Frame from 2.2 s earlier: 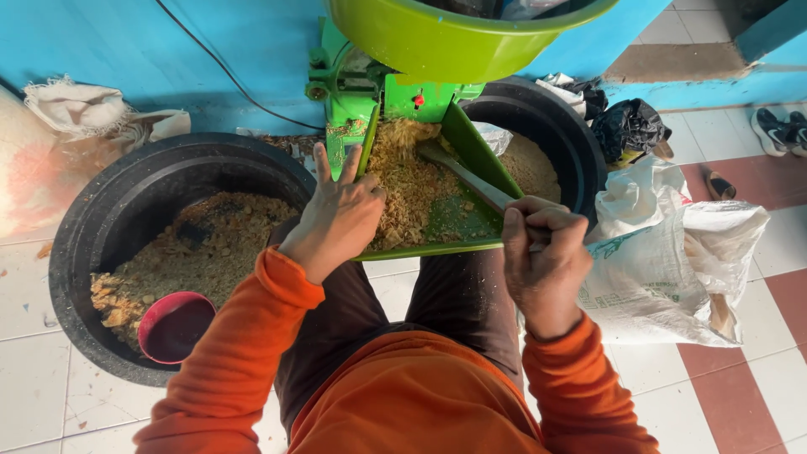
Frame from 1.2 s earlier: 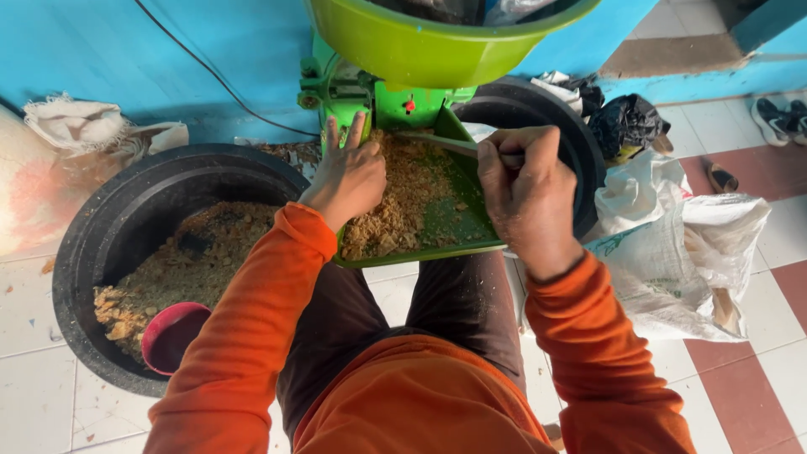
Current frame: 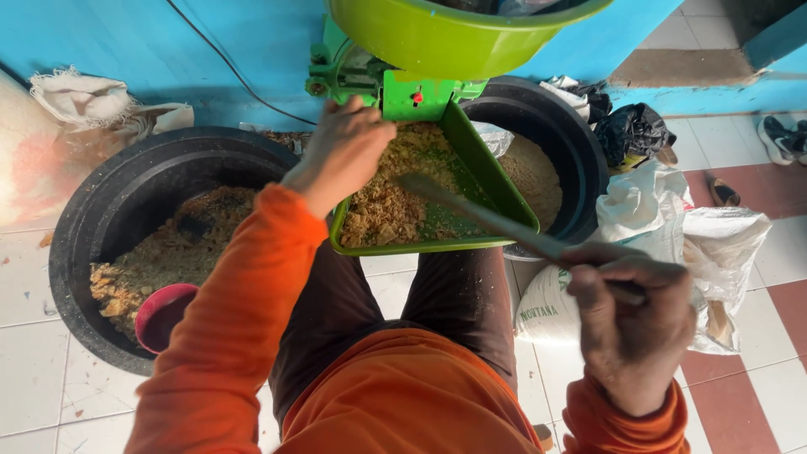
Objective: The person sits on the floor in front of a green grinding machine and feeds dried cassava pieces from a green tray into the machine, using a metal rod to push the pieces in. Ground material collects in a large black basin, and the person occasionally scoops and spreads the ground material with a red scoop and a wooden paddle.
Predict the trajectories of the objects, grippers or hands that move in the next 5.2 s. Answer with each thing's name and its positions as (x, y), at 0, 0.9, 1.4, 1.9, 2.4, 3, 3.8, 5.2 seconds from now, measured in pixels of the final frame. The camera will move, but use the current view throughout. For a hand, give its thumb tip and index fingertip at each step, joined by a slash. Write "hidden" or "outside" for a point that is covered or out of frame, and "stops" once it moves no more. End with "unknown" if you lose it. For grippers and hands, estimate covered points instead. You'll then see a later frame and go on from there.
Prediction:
long wooden spatula: (514, 231) (451, 166) (487, 191) (459, 173) (444, 172) (488, 174) (456, 194) (626, 237)
left hand: (368, 141)/(382, 141) (371, 185)/(359, 195) (382, 128)/(378, 141) (368, 172)/(357, 181) (369, 168)/(364, 174) (381, 153)/(374, 164) (372, 191)/(370, 197) (421, 204)/(412, 199)
right hand: (581, 264)/(613, 265) (468, 189)/(486, 190) (525, 210)/(547, 214) (479, 198)/(499, 201) (452, 205)/(470, 202) (513, 199)/(532, 201) (469, 214)/(489, 217) (784, 286)/(736, 304)

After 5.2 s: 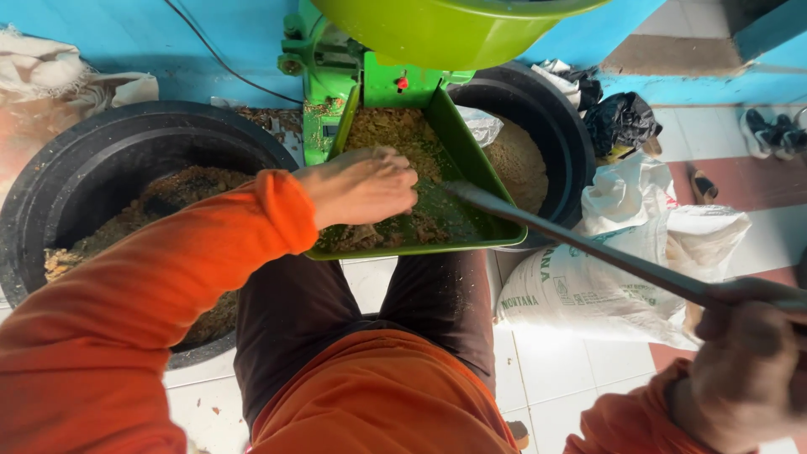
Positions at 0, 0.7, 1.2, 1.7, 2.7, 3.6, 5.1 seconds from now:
long wooden spatula: (612, 255) (589, 230) (569, 215) (554, 207) (548, 204) (558, 210) (433, 194)
left hand: (395, 207)/(385, 199) (482, 238)/(511, 233) (416, 192)/(416, 173) (368, 182)/(361, 176) (435, 197)/(443, 199) (417, 198)/(419, 198) (356, 179)/(345, 191)
right hand: (776, 323)/(723, 335) (794, 294)/(738, 292) (763, 291)/(719, 287) (725, 272)/(686, 273) (703, 263)/(669, 266) (711, 276)/(676, 277) (479, 237)/(497, 235)

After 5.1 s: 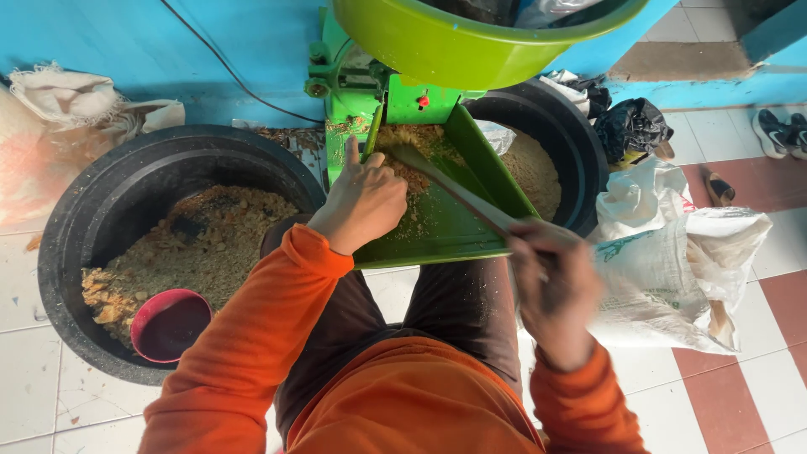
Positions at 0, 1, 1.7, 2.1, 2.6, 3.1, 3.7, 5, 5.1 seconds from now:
long wooden spatula: (477, 206) (477, 226) (443, 193) (475, 197) (472, 195) (473, 205) (468, 201) (445, 229) (433, 207)
left hand: (391, 194)/(381, 206) (386, 209)/(373, 218) (393, 207)/(390, 193) (393, 208)/(392, 187) (394, 210)/(387, 196) (391, 209)/(384, 200) (395, 208)/(385, 204) (388, 224)/(369, 239) (388, 223)/(368, 238)
right hand: (524, 246)/(542, 243) (534, 262)/(559, 261) (456, 230)/(476, 231) (492, 233)/(509, 239) (488, 235)/(504, 236) (489, 241)/(505, 245) (495, 241)/(510, 241) (469, 276)/(488, 271) (446, 254)/(463, 251)

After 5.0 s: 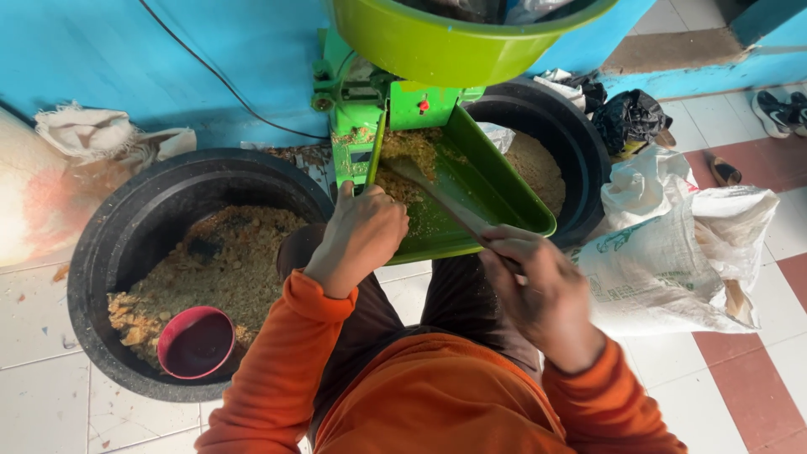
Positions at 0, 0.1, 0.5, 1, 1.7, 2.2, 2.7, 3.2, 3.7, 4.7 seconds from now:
long wooden spatula: (459, 212) (446, 193) (443, 178) (464, 245) (464, 188) (484, 195) (526, 208) (478, 189) (513, 205) (463, 169)
left hand: (403, 220)/(386, 236) (403, 219)/(385, 235) (413, 213)/(387, 222) (382, 172)/(376, 170) (417, 218)/(408, 219) (429, 228)/(397, 231) (409, 203)/(403, 212) (417, 214)/(409, 222) (417, 218)/(415, 215) (415, 220)/(413, 216)
right hand: (486, 254)/(503, 247) (462, 237)/(478, 231) (456, 220)/(465, 213) (508, 293)/(525, 275) (485, 219)/(498, 214) (519, 224)/(533, 225) (602, 244)/(626, 242) (507, 218)/(522, 216) (558, 226)/(575, 229) (473, 204)/(483, 194)

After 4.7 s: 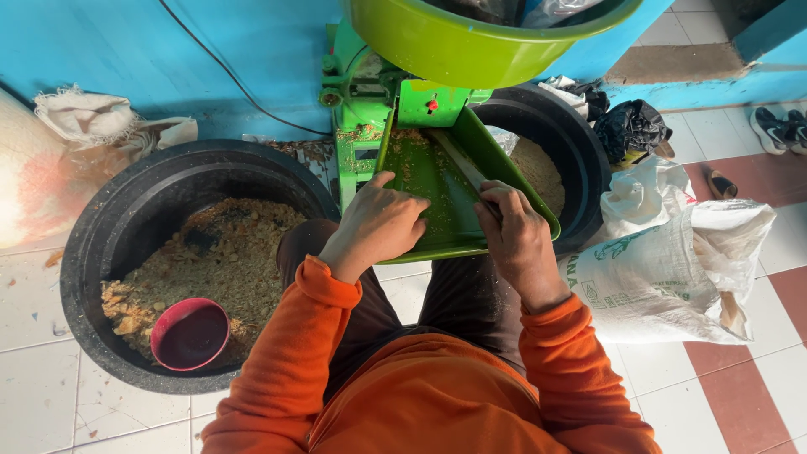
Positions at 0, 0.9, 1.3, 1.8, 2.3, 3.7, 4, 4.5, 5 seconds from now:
long wooden spatula: (470, 172) (485, 179) (479, 171) (479, 171) (487, 173) (501, 199) (474, 171) (492, 179) (519, 181)
right hand: (478, 207)/(489, 198) (512, 213)/(523, 209) (494, 205)/(501, 198) (498, 208)/(506, 201) (507, 209)/(515, 201) (531, 241)/(538, 235) (496, 201)/(498, 193) (519, 206)/(525, 197) (591, 219)/(601, 214)

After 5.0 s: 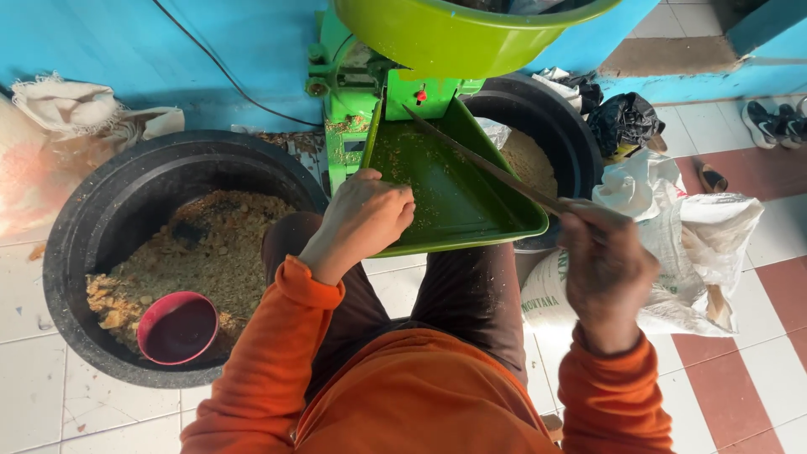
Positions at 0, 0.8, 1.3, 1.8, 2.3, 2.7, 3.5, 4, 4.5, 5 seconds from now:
long wooden spatula: (504, 175) (487, 183) (455, 156) (455, 143) (463, 106) (463, 106) (463, 106) hidden hidden hidden
red plastic scoop bowl: (178, 328) (178, 328) (178, 328) (178, 328) (178, 328) (178, 328) (192, 324) (240, 282) (186, 210) (237, 262)
left hand: (405, 204)/(398, 210) (405, 189)/(403, 178) (416, 169)/(409, 162) (406, 152)/(399, 147) (414, 162)/(405, 163) (407, 175)/(401, 172) (146, 351)/(151, 360) (167, 295)/(168, 300) (161, 265)/(138, 269) (178, 263)/(161, 266)
right hand: (571, 216)/(581, 211) (569, 224)/(578, 221) (555, 176)/(559, 169) (548, 142)/(556, 134) (495, 215)/(510, 212) (506, 220)/(524, 226) (249, 316)/(248, 297) (192, 257)/(199, 244) (143, 217)/(148, 177) (218, 250)/(175, 248)

